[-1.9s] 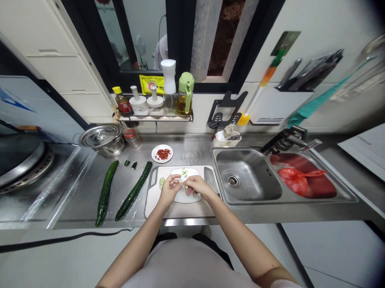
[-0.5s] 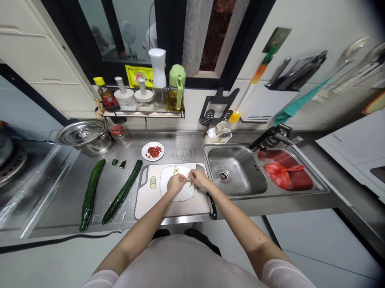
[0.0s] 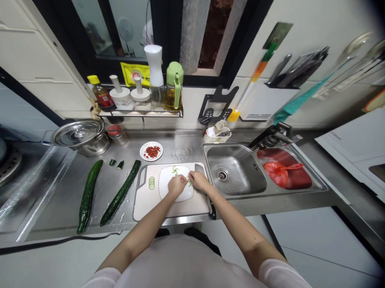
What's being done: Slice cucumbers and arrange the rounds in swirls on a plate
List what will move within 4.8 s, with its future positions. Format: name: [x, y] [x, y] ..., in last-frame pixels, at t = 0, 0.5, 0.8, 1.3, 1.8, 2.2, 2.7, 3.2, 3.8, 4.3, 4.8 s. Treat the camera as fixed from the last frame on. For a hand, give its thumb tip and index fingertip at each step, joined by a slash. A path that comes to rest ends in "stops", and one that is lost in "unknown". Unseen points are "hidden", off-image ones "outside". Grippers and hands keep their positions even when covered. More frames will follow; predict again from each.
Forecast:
left hand: [185, 181]/[186, 181] [185, 181]/[186, 181] [185, 182]/[186, 181] [185, 181]/[185, 181] [186, 180]/[186, 180] [187, 180]/[187, 180] [186, 181]/[186, 181] [185, 181]/[187, 181] [184, 180]/[186, 179] [147, 190]/[147, 188] [152, 186]/[149, 186]
right hand: [191, 177]/[189, 179] [192, 177]/[190, 179] [191, 177]/[189, 179] [192, 177]/[191, 177] [193, 178]/[193, 177] [193, 179]/[193, 178] [194, 177]/[194, 178] [197, 178]/[196, 179] [199, 177]/[198, 178] [191, 181]/[192, 182] [191, 184]/[192, 185]

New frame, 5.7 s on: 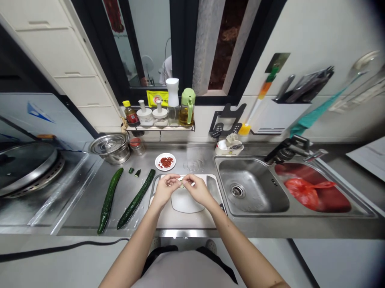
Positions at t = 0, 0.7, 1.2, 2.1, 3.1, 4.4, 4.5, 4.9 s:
thin cucumber slice: [181, 182] [184, 184] [183, 182] [184, 182] [186, 188] [187, 203] stops
left hand: [181, 182]/[179, 177] [182, 183]/[182, 182] [182, 182]/[180, 184] [184, 184]/[182, 185] [187, 191]/[184, 185] [183, 203]/[187, 199] stops
right hand: [184, 181]/[183, 183] [185, 181]/[186, 184] [185, 181]/[186, 183] [186, 185]/[186, 188] [187, 192]/[187, 194] [189, 205]/[190, 208] stops

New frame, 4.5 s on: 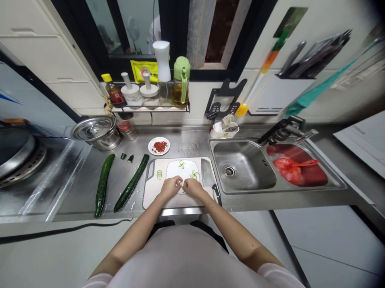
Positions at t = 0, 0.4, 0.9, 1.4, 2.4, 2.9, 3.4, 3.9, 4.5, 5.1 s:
thin cucumber slice: [159, 176] [159, 176] [159, 176] [159, 176] [159, 176] [159, 176] [159, 176] [158, 176] [162, 175] [177, 169]
left hand: [179, 185]/[183, 182] [179, 185]/[181, 183] [179, 185]/[181, 184] [179, 185]/[181, 184] [179, 185]/[181, 184] [179, 185]/[181, 184] [178, 183]/[180, 182] [160, 177]/[156, 176] [164, 175]/[162, 174] [176, 171]/[174, 167]
right hand: [185, 186]/[185, 188] [185, 186]/[184, 187] [186, 187]/[184, 189] [185, 189]/[183, 189] [186, 187]/[184, 188] [186, 186]/[183, 187] [186, 184]/[184, 185] [188, 182]/[185, 183] [187, 180]/[184, 181] [178, 169]/[178, 170]

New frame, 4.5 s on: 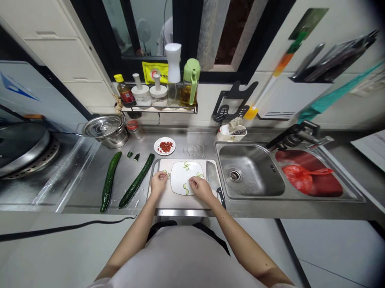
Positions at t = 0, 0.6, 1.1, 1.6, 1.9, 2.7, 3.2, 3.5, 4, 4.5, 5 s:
thin cucumber slice: [167, 175] [182, 171] [184, 170] [184, 170] [185, 171] [184, 173] [185, 184] [185, 186] stops
left hand: [169, 175]/[167, 175] [181, 172]/[179, 168] [183, 169]/[182, 169] [183, 168]/[183, 167] [184, 169]/[183, 165] [183, 174]/[183, 173] [183, 186]/[184, 186] stops
right hand: [191, 182]/[188, 183] [183, 170]/[183, 171] [183, 167]/[185, 169] [185, 167]/[186, 168] [185, 170]/[186, 171] [184, 173]/[187, 174] [188, 183]/[186, 185] [187, 185]/[186, 187] [188, 185]/[187, 187] [188, 185]/[187, 187] [192, 184]/[192, 184]

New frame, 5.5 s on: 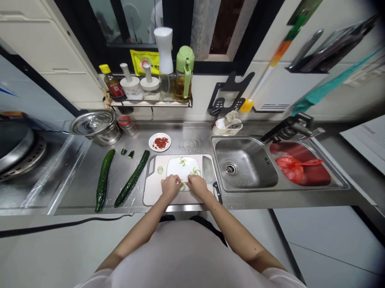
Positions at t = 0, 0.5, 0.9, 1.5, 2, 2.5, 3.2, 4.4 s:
thin cucumber slice: [160, 170] [160, 170] [159, 169] [166, 170] [175, 167] [178, 166] [178, 168] [175, 169]
left hand: [181, 182]/[179, 183] [166, 173]/[165, 172] [160, 171]/[158, 170] [167, 167]/[165, 167] [176, 167]/[174, 161] [178, 165]/[177, 163] [179, 166]/[178, 166] [175, 167]/[173, 161]
right hand: [187, 182]/[189, 182] [191, 176]/[193, 180] [191, 176]/[192, 180] [189, 175]/[190, 178] [177, 166]/[178, 167] [177, 163]/[180, 167] [178, 164]/[181, 168] [177, 169]/[177, 171]

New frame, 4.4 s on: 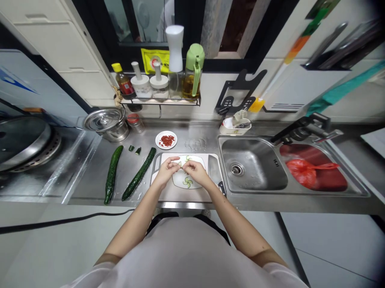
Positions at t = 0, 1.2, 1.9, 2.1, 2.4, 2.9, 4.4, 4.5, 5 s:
left hand: [181, 165]/[179, 158] [173, 165]/[177, 162] [175, 166]/[177, 164] [175, 166]/[177, 164] [175, 166]/[178, 164] [175, 166]/[178, 164] [178, 163]/[175, 158] [179, 162]/[175, 157] [180, 161]/[178, 156]
right hand: [184, 167]/[183, 169] [180, 167]/[180, 167] [180, 167]/[180, 168] [179, 168]/[179, 169] [179, 169]/[178, 167] [179, 170]/[178, 167] [180, 162]/[178, 161] [181, 161]/[178, 162] [183, 161]/[181, 162]

